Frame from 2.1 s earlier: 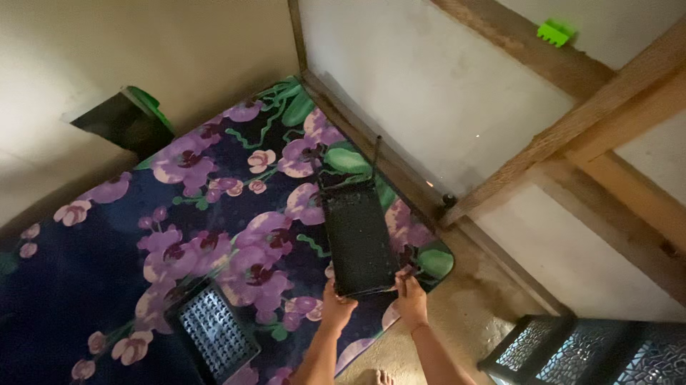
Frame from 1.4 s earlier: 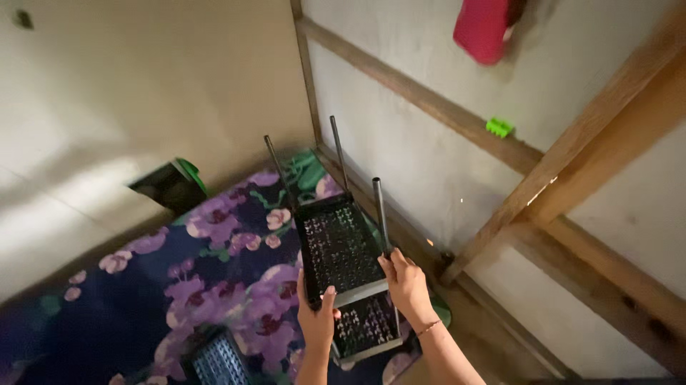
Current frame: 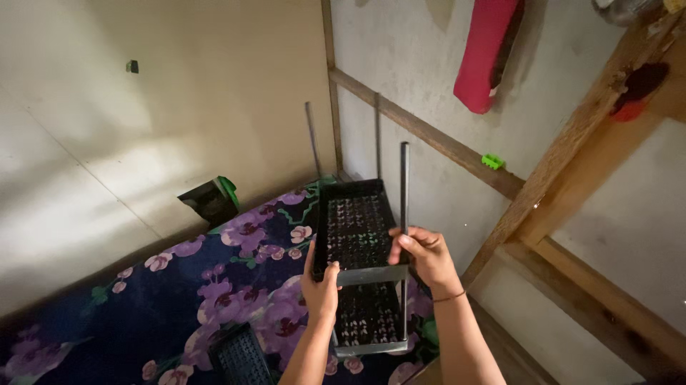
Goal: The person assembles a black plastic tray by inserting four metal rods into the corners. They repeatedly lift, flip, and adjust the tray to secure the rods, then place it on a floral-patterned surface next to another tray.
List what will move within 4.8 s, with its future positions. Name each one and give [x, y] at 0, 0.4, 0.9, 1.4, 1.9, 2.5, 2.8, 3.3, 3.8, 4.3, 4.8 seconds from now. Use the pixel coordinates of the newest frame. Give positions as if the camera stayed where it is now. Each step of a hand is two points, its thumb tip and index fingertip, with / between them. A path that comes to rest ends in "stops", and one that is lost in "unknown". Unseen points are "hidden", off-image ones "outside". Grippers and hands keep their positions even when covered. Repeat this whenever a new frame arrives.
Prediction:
black plastic two-tier tray rack: [360, 260] [347, 252] [350, 256] [353, 258] [363, 260] [365, 282] [365, 291] [361, 281] [357, 273] [364, 286] [357, 289]
dark metal rod: [404, 200] [415, 204] [418, 210] [422, 206] [424, 206] [419, 197] [412, 206] [401, 203] [406, 198] [418, 219] [408, 238]
left hand: [334, 263]/[312, 241] [337, 269]/[307, 245] [338, 274]/[309, 251] [340, 271]/[312, 248] [343, 267]/[318, 245] [403, 284]/[393, 279] [412, 299]/[391, 285] [401, 289]/[385, 285] [399, 289]/[386, 280] [407, 302]/[383, 300] [399, 313]/[383, 308]
right hand: [400, 236]/[390, 233] [399, 218]/[400, 235] [407, 233]/[402, 231] [407, 234]/[408, 230] [418, 233]/[402, 246] [413, 234]/[403, 241] [416, 229]/[403, 253] [408, 226]/[395, 245] [401, 226]/[393, 250] [393, 251]/[416, 261] [396, 279]/[402, 275]

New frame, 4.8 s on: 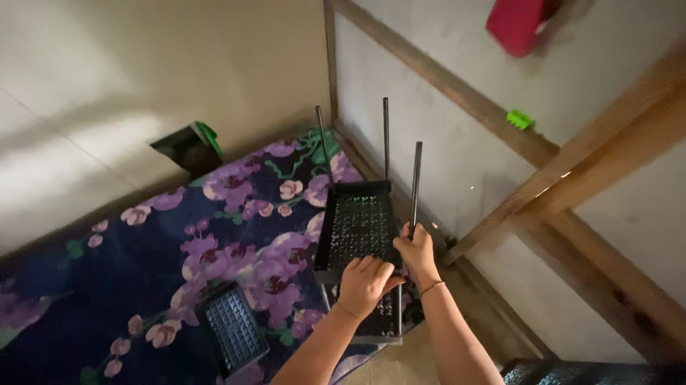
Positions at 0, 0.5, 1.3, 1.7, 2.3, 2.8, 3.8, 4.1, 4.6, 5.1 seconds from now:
black plastic two-tier tray rack: [358, 251] [347, 247] [357, 273] [362, 267] [372, 263] [372, 263] [372, 263] [372, 263] [372, 263] [384, 272]
dark metal rod: [415, 198] [391, 235] [394, 269] [375, 257] [297, 276] [264, 307] [267, 314] [267, 314] hidden hidden
left hand: [403, 279]/[387, 273] [373, 293]/[372, 292] [380, 327]/[376, 322] [364, 301]/[370, 297] [301, 308]/[301, 298] [286, 342]/[283, 337] [280, 337]/[278, 344] [308, 322]/[308, 322] [341, 297]/[356, 303] [354, 289]/[358, 294]
right hand: [397, 241]/[405, 236] [378, 268]/[384, 264] [385, 295]/[391, 294] [374, 280]/[376, 276] [305, 303]/[305, 296] [268, 333]/[274, 323] [294, 316]/[293, 306] [321, 302]/[322, 292] [346, 294]/[364, 289] [364, 305]/[368, 302]

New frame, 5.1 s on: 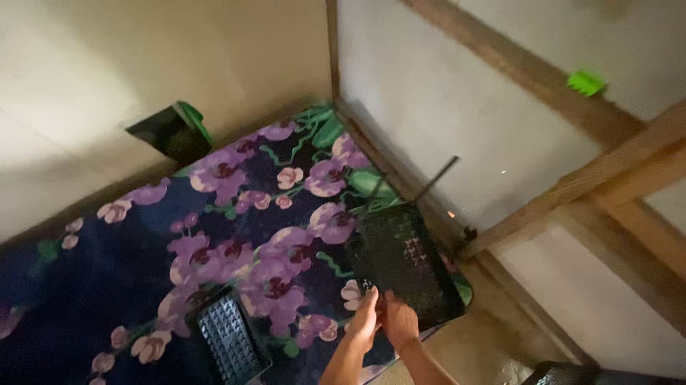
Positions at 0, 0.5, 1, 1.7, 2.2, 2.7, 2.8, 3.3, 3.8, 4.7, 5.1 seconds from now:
black plastic two-tier tray rack: [407, 267] [434, 295] [417, 290] [393, 288] [408, 291] [433, 281] [433, 272] [405, 264] [395, 262] [391, 253] [391, 253]
dark metal rod: [374, 192] [374, 192] [374, 192] [490, 209] [492, 220] [444, 272] [441, 272] [423, 289] [413, 291] [318, 287] [281, 308]
left hand: [373, 289]/[376, 292] [380, 253]/[342, 247] [420, 238]/[383, 247] [452, 283]/[407, 277] [439, 277]/[404, 274] [381, 269]/[372, 268] [372, 278]/[370, 275] [358, 295]/[353, 283] [350, 297]/[349, 287] [289, 321]/[305, 313] [268, 339]/[275, 334]
right hand: [385, 306]/[389, 302] [433, 348]/[435, 331] [493, 289]/[500, 269] [450, 277]/[461, 271] [446, 283]/[458, 267] [400, 300]/[399, 281] [394, 301]/[393, 289] [377, 301]/[371, 295] [364, 303]/[363, 299] [296, 342]/[285, 331] [268, 360]/[264, 353]

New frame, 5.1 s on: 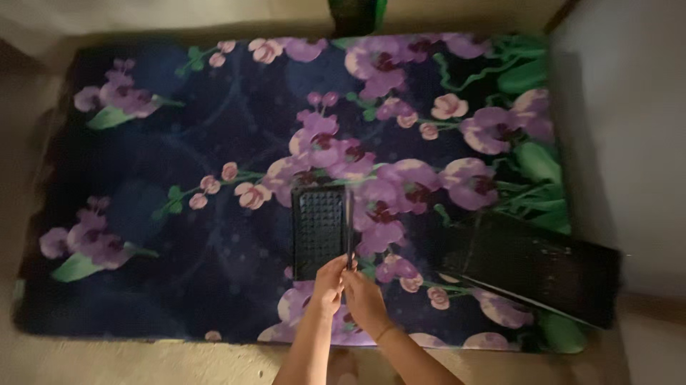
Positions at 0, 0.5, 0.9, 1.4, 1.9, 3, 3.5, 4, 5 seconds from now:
black plastic two-tier tray rack: [534, 265] [534, 265] [534, 265] [534, 265] [534, 265] [518, 303] [594, 373] outside outside
dark metal rod: [520, 194] [520, 194] [520, 194] [520, 194] [520, 194] [669, 329] outside outside outside
left hand: [344, 260]/[351, 259] [347, 271]/[349, 268] [348, 274]/[351, 274] [368, 270]/[372, 267] [434, 269]/[429, 256] [508, 330]/[494, 310] [647, 375]/[619, 318] outside/[624, 357] [658, 363]/[578, 329]
right hand: [345, 284]/[342, 275] [345, 270]/[344, 273] [342, 272]/[341, 271] [369, 260]/[361, 265] [457, 254]/[459, 248] [538, 266]/[541, 273] [624, 325]/[638, 329] outside outside

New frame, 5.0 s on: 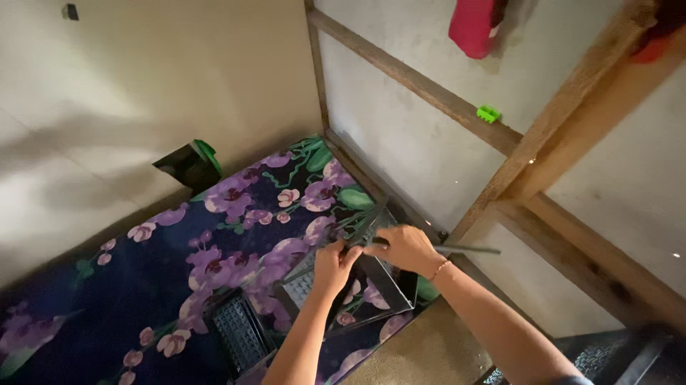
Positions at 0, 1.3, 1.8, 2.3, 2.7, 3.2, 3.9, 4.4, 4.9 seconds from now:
black plastic two-tier tray rack: [352, 273] [356, 250] [354, 249] [361, 240] stops
dark metal rod: [439, 248] [384, 275] [378, 270] [364, 250] [301, 236] [240, 264] [256, 303] [263, 303] hidden
left hand: [362, 246]/[345, 256] [338, 298]/[336, 288] [339, 296]/[335, 286] [328, 286]/[323, 284] [305, 289]/[318, 289] [270, 317]/[278, 313] [281, 362]/[282, 359] [284, 359]/[285, 356] [277, 348]/[281, 346]
right hand: [366, 255]/[384, 247] [353, 301]/[353, 298] [352, 297]/[352, 296] [343, 287]/[344, 283] [315, 284]/[308, 266] [271, 313]/[263, 302] [278, 348]/[282, 347] [283, 348]/[286, 346] [285, 346]/[283, 349]

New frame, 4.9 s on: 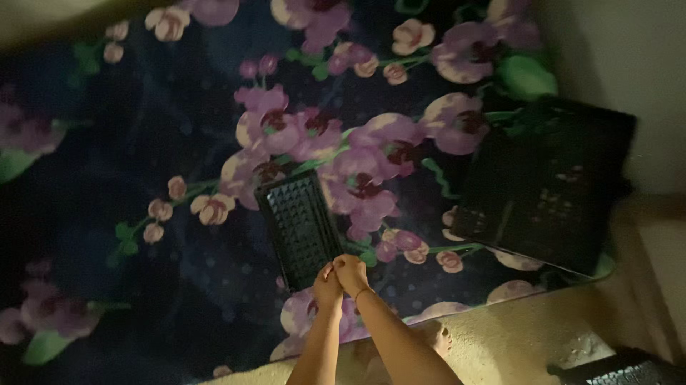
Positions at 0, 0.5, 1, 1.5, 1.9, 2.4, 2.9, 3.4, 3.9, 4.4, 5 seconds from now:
black plastic two-tier tray rack: [547, 184] [547, 184] [526, 210] [513, 201] [562, 246] outside outside outside outside outside outside
left hand: [332, 269]/[336, 263] [391, 255]/[395, 251] [461, 263]/[463, 244] [465, 259]/[457, 233] [530, 301]/[512, 291] outside outside outside outside outside outside
right hand: [339, 262]/[336, 263] [395, 255]/[393, 248] [490, 272]/[507, 260] [521, 263]/[528, 262] [606, 300]/[607, 291] outside unknown

